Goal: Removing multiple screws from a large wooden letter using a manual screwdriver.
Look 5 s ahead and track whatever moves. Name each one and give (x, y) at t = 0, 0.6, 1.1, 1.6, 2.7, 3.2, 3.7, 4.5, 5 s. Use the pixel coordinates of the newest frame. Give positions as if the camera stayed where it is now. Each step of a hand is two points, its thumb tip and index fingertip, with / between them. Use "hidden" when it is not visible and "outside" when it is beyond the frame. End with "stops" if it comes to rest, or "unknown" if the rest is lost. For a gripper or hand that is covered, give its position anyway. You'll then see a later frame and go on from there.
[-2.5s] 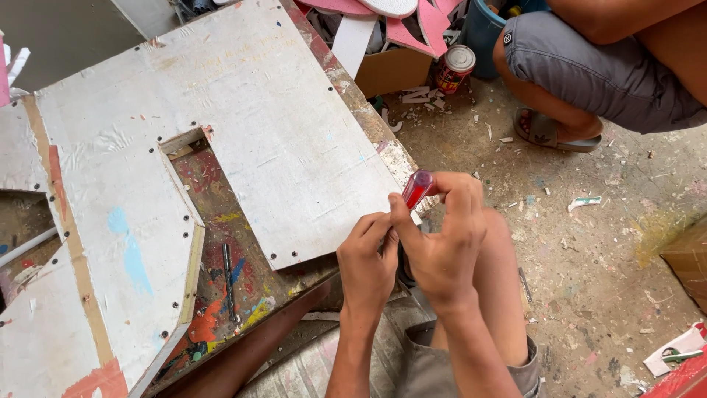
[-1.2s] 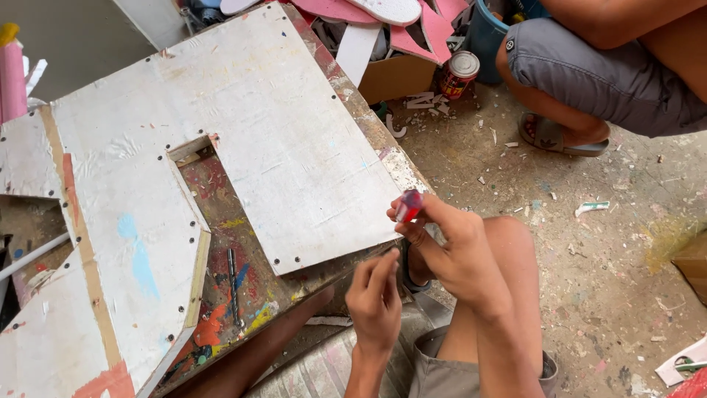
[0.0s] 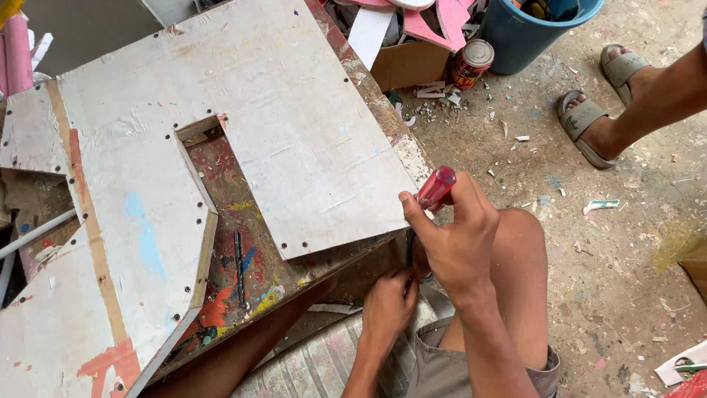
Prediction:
red-handled screwdriver: (434, 189) (437, 211) (416, 213) (417, 196) (441, 204) (420, 206) (414, 183) (414, 190) (421, 180)
left hand: (415, 281)/(416, 281) (414, 280)/(417, 280) (414, 280)/(418, 278) (414, 279)/(418, 278) (408, 272)/(413, 266) stops
right hand: (404, 194)/(433, 204) (423, 225)/(398, 203) (420, 226)/(391, 205) (421, 209)/(405, 201) (412, 220)/(416, 221) (408, 223)/(403, 210) (398, 203)/(414, 203) (406, 211)/(399, 201) (407, 203)/(412, 191)

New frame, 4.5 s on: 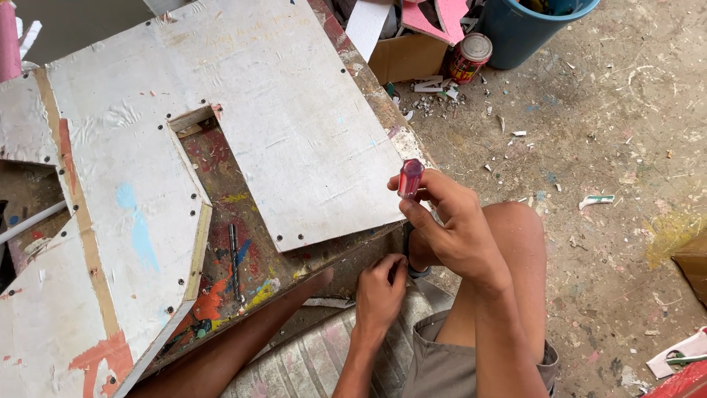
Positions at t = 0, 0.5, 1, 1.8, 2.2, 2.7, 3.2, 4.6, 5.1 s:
red-handled screwdriver: (410, 180) (417, 170) (416, 175) (379, 209) (421, 186) (412, 169) (404, 179) (411, 162) (409, 167)
left hand: (405, 263)/(409, 257) (404, 264)/(407, 258) (404, 265)/(407, 258) (383, 246)/(373, 228) (416, 214)/(404, 183) (433, 184)/(404, 163) (411, 194)/(413, 163) (402, 177)/(407, 152) (402, 178)/(406, 150)
right hand: (402, 201)/(395, 192) (403, 193)/(409, 181) (391, 190)/(421, 196) (396, 218)/(379, 201) (408, 206)/(416, 198) (410, 193)/(423, 189) (408, 202)/(398, 175) (411, 176)/(410, 149) (408, 176)/(407, 151)

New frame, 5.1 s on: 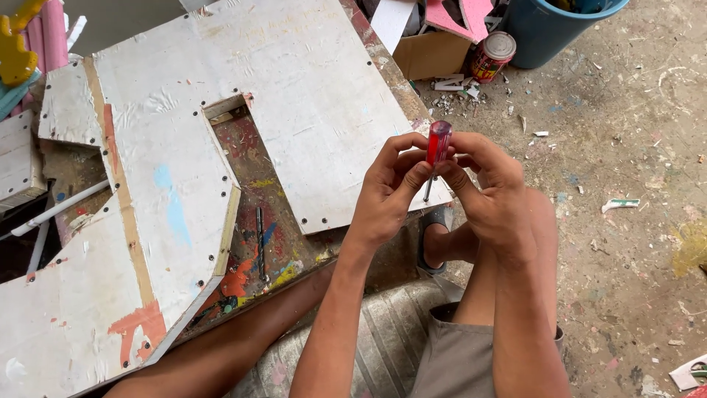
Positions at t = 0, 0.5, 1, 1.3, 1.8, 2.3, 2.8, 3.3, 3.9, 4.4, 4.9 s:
red-handled screwdriver: (437, 151) (450, 165) (454, 143) (422, 126) (476, 84) (437, 121) (409, 107) (414, 112) (414, 121) (428, 131) (437, 128)
left hand: (430, 162)/(435, 135) (435, 172)/(446, 153) (438, 151)/(456, 134) (418, 145)/(431, 128) (463, 109)/(462, 104) (443, 132)/(446, 112) (416, 115)/(422, 103) (422, 127)/(429, 111) (417, 138)/(425, 120) (433, 149)/(442, 135) (427, 137)/(451, 123)
right hand: (436, 161)/(436, 136) (441, 184)/(442, 146) (450, 161)/(448, 128) (487, 156)/(484, 146) (382, 209)/(423, 224) (376, 213)/(424, 222) (377, 213)/(423, 219) (378, 213)/(422, 219) (378, 215)/(422, 219) (377, 214)/(424, 218) (468, 147)/(471, 110)

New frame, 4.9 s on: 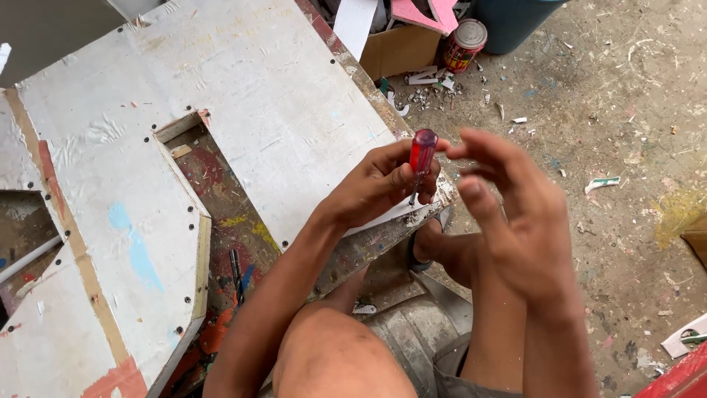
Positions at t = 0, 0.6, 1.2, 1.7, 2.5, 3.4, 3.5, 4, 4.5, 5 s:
red-handled screwdriver: (421, 158) (430, 157) (438, 161) (415, 157) (440, 157) (436, 152) (439, 159) (434, 161) (434, 161) (427, 165)
left hand: (411, 172)/(435, 149) (406, 169)/(439, 170) (406, 166)/(435, 196) (400, 162)/(427, 173) (420, 182)/(440, 179) (420, 177)/(445, 173) (423, 182)/(449, 177) (409, 172)/(428, 167) (409, 167)/(430, 168) (417, 185)/(443, 181)
right hand: (460, 188)/(458, 142) (413, 162)/(425, 136) (438, 168)/(432, 120) (414, 162)/(407, 134) (417, 160)/(445, 142) (429, 160)/(438, 105) (442, 166)/(430, 122) (400, 163)/(441, 146) (403, 155)/(443, 167) (434, 169)/(429, 139)

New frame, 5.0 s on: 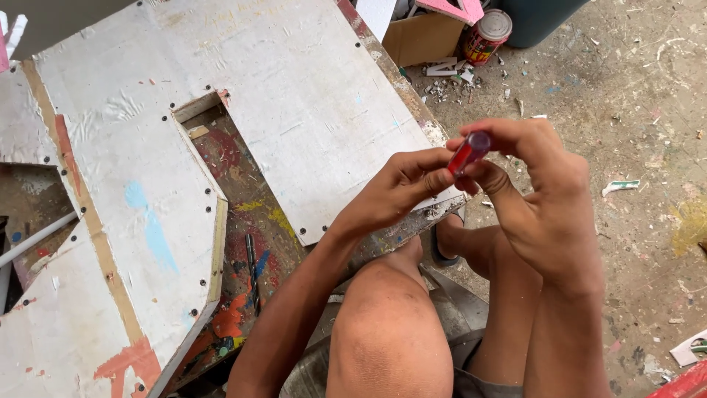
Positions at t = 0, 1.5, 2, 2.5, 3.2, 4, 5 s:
red-handled screwdriver: (465, 156) (477, 155) (474, 156) (461, 142) (473, 165) (468, 151) (490, 164)
left hand: (453, 176)/(478, 174) (457, 171)/(479, 174) (455, 166)/(476, 171) (440, 151)/(468, 160) (451, 162)/(471, 158) (444, 158)/(465, 182) (461, 183)/(479, 166)
right hand: (473, 161)/(471, 128) (474, 157)/(472, 130) (471, 160)/(471, 121) (468, 154)/(479, 100) (488, 177)/(470, 145) (449, 155)/(469, 132) (450, 152)/(475, 140)

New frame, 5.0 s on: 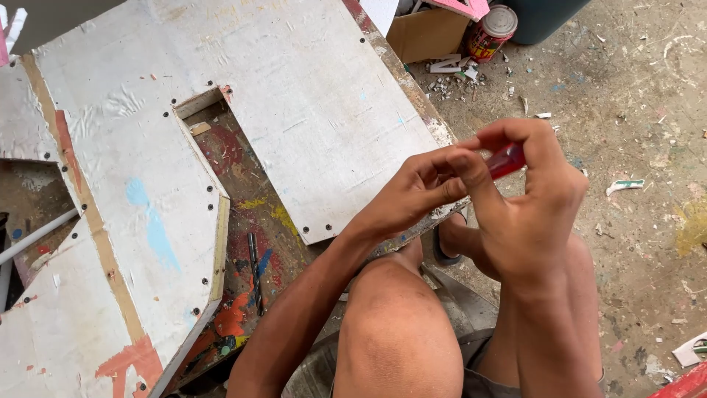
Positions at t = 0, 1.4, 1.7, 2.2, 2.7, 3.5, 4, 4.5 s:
red-handled screwdriver: (497, 164) (482, 154) (488, 152) (471, 153) (457, 169) (467, 152) (477, 161) (479, 156)
left hand: (468, 183)/(485, 166) (458, 165)/(480, 176) (461, 164)/(483, 172) (444, 158)/(473, 173) (446, 156)/(462, 181) (443, 156)/(473, 145) (450, 165)/(477, 153) (451, 163)/(479, 161)
right hand: (458, 151)/(483, 139) (489, 164)/(488, 119) (494, 162)/(493, 122) (462, 153)/(491, 130) (470, 185)/(452, 130) (454, 158)/(475, 134) (477, 174)/(463, 128) (468, 167)/(468, 121)

